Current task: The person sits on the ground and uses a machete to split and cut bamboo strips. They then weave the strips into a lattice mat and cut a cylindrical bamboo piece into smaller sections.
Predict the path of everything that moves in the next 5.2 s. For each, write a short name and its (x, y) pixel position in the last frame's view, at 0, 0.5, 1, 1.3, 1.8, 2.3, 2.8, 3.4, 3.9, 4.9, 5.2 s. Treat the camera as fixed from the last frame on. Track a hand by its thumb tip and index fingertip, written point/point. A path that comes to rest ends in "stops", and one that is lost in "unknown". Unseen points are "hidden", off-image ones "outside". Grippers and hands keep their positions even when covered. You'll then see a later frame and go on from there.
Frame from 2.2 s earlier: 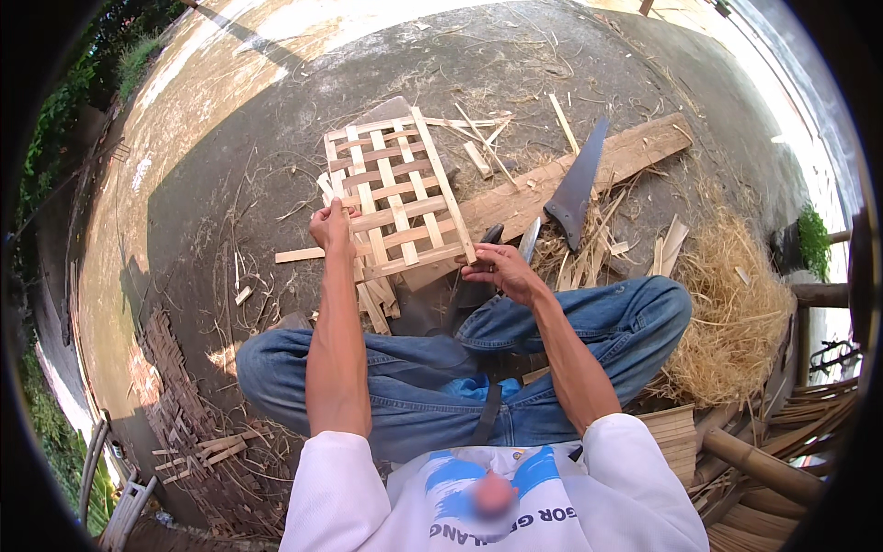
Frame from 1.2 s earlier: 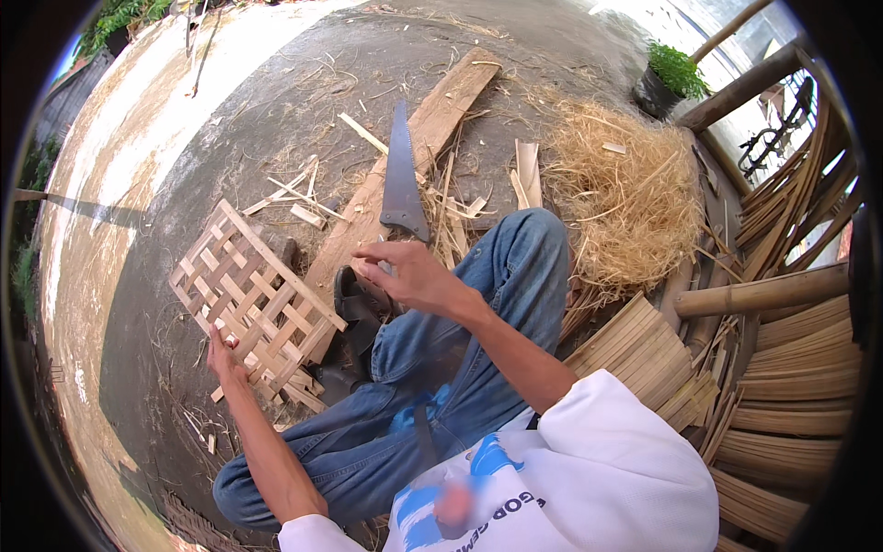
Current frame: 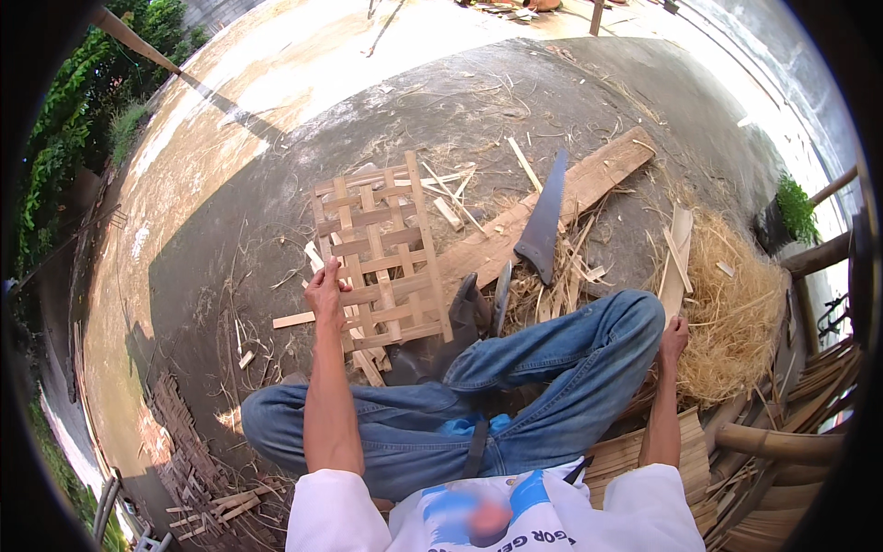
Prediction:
woven bamboo lattice mat: (379, 255) (374, 259) (382, 263) (391, 267) (395, 266) (446, 235) (440, 233) (391, 272) (399, 249) (417, 258) (416, 259)
half-round bamboo piece: (676, 266) (669, 174) (470, 216) (463, 242) (479, 249) (497, 273) (497, 274) (483, 244) (479, 237) (477, 249) (475, 251)
left hand: (333, 258)/(338, 265) (326, 260)/(333, 267) (334, 262)/(341, 270) (343, 265)/(350, 272) (346, 253)/(356, 260) (434, 206)/(435, 186) (413, 192)/(427, 190) (349, 264)/(348, 278) (351, 254)/(356, 268) (371, 267)/(377, 280) (371, 267)/(377, 280)
right hand: (672, 316)/(670, 321) (678, 213)/(678, 211) (500, 252)/(503, 245) (494, 278)/(496, 270) (500, 282)/(501, 277) (509, 282)/(507, 279) (511, 282)/(510, 279) (506, 280)/(506, 274) (506, 283)/(509, 269) (508, 296)/(509, 282) (508, 296)/(509, 283)

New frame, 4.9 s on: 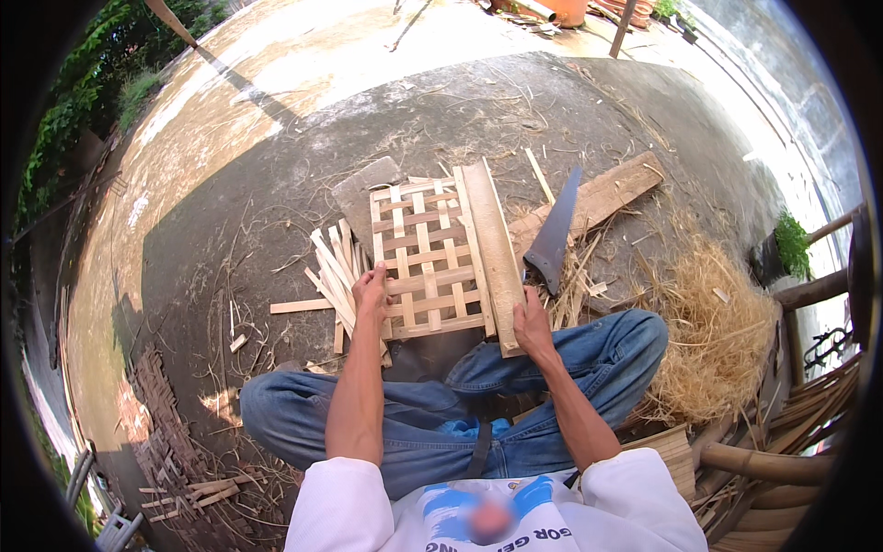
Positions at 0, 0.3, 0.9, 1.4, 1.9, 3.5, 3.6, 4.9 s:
right hand: (518, 303)/(520, 289) (519, 303)/(520, 290) (517, 302)/(519, 288) (507, 293)/(512, 278) (489, 302)/(504, 272) (492, 323)/(506, 260) stops

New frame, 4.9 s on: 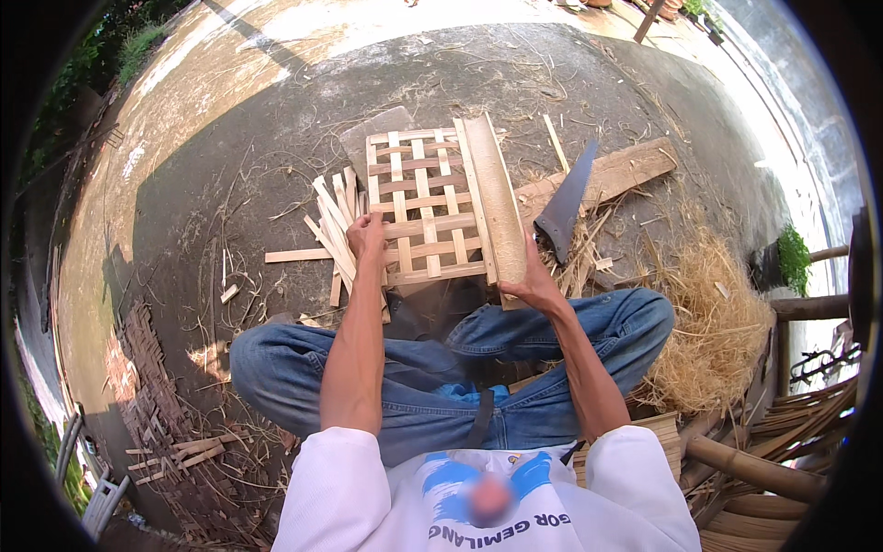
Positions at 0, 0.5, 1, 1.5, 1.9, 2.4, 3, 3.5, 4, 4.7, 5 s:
woven bamboo lattice mat: (426, 204) (428, 205) (428, 207) (382, 196) (396, 199) (396, 199) (396, 199) (396, 199) (396, 199) (405, 170) (606, 168)
half-round bamboo piece: (497, 207) (499, 209) (501, 211) (508, 201) (528, 191) (524, 198) (493, 212) (487, 240) (367, 187) (309, 206) (340, 201)
left hand: (378, 211)/(382, 219) (380, 210)/(383, 218) (378, 212)/(382, 219) (359, 199)/(343, 191) (530, 243)/(541, 234) (535, 272)/(563, 261) (525, 295)/(568, 276) (510, 311)/(565, 284) (444, 210)/(450, 155) (381, 188)/(365, 140) (416, 188)/(406, 144)
right hand: (498, 286)/(522, 224) (499, 286)/(526, 225) (498, 284)/(523, 226) (499, 265)/(518, 226) (552, 247)/(531, 215) (565, 263)/(530, 229) (567, 251)/(537, 272) (563, 253)/(515, 280) (477, 222)/(481, 223) (456, 196)/(450, 204) (622, 212)/(613, 209)

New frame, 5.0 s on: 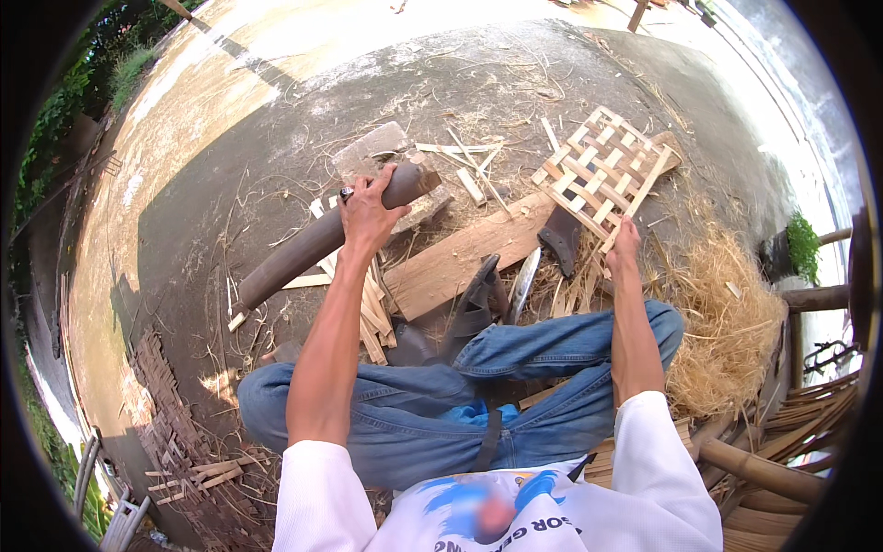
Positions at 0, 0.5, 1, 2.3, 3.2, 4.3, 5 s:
woven bamboo lattice mat: (604, 172) (628, 235) stops
half-round bamboo piece: (331, 232) (384, 207) (381, 212) stops
hand saw: (563, 232) (563, 232) (566, 201) (466, 195) (466, 197) (463, 185) (460, 189)
left hand: (408, 211)/(393, 166) (445, 200)/(438, 161) (454, 200)/(443, 169) (456, 198)/(441, 172) (447, 201)/(444, 175) stops
right hand: (624, 213)/(615, 211) (605, 250)/(621, 237) (560, 265)/(563, 237) (498, 253)/(504, 240) (495, 253)/(498, 243) (494, 240)/(501, 237) (487, 242)/(493, 233)

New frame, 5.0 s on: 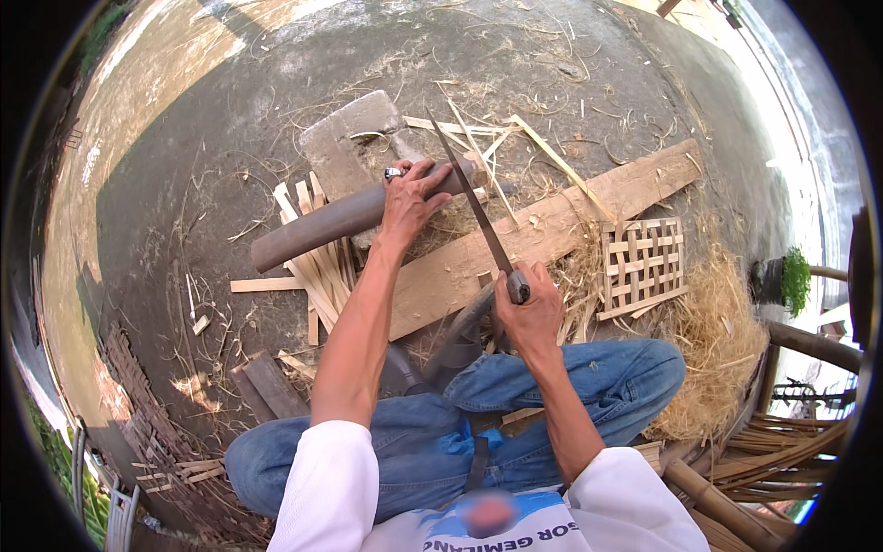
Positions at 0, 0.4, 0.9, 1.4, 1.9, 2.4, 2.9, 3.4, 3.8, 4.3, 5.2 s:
hand saw: (477, 211) (478, 215) (468, 177) (465, 154) (470, 175) (485, 223) (495, 230) (482, 206) (486, 217) (466, 166) (494, 228)
left hand: (447, 197)/(448, 165) (447, 197)/(438, 161) (450, 198)/(435, 160) (454, 195)/(441, 158) (451, 197)/(437, 161) (445, 197)/(431, 161) (449, 194)/(434, 159) (452, 191)/(435, 156) (453, 196)/(438, 160) (407, 157)/(382, 140) (401, 168)/(386, 142)
right hand: (497, 268)/(505, 256) (497, 273)/(506, 272) (489, 246)/(499, 249) (486, 218)/(496, 221) (497, 245)/(504, 244) (505, 283)/(515, 280) (518, 290)/(526, 290) (511, 271)/(518, 271) (505, 274)/(513, 273) (489, 221)/(498, 226) (520, 289)/(529, 294)

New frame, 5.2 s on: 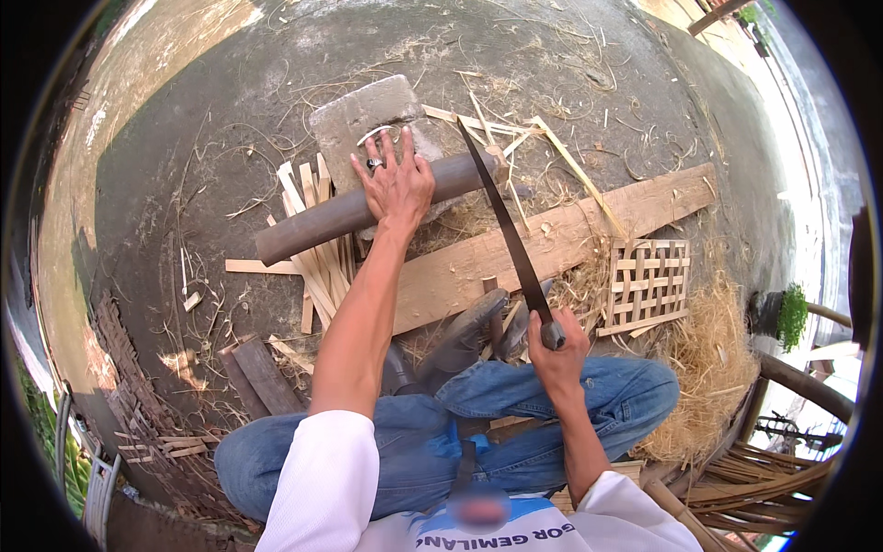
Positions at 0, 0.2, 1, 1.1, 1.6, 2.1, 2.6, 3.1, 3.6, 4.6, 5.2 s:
half-round bamboo piece: (374, 204) (389, 198) (391, 203) (389, 203) (385, 201) (382, 201) (389, 200) (384, 201) (387, 199) stops
hand saw: (510, 235) (496, 156) (505, 211) (507, 212) (501, 181) (508, 205) (499, 181) (512, 231) (508, 213) (510, 207) (502, 176)
left hand: (419, 158)/(407, 129) (429, 156)/(417, 125) (433, 167)/(421, 130) (436, 164)/(422, 131) (442, 151)/(432, 150) (436, 148)/(424, 150) (435, 151)/(424, 152) (436, 152)/(429, 159) (433, 150)/(428, 158) (434, 147)/(430, 156) (452, 146)/(435, 151)
right hand: (529, 302)/(537, 307) (517, 232)/(528, 246) (513, 285)/(522, 299) (516, 282)/(524, 297) (521, 247)/(530, 257) (533, 267)/(540, 268) (515, 240)/(525, 258) (529, 284)/(538, 302) (524, 271)/(532, 287) (525, 267)/(534, 280) (510, 224)/(517, 238)

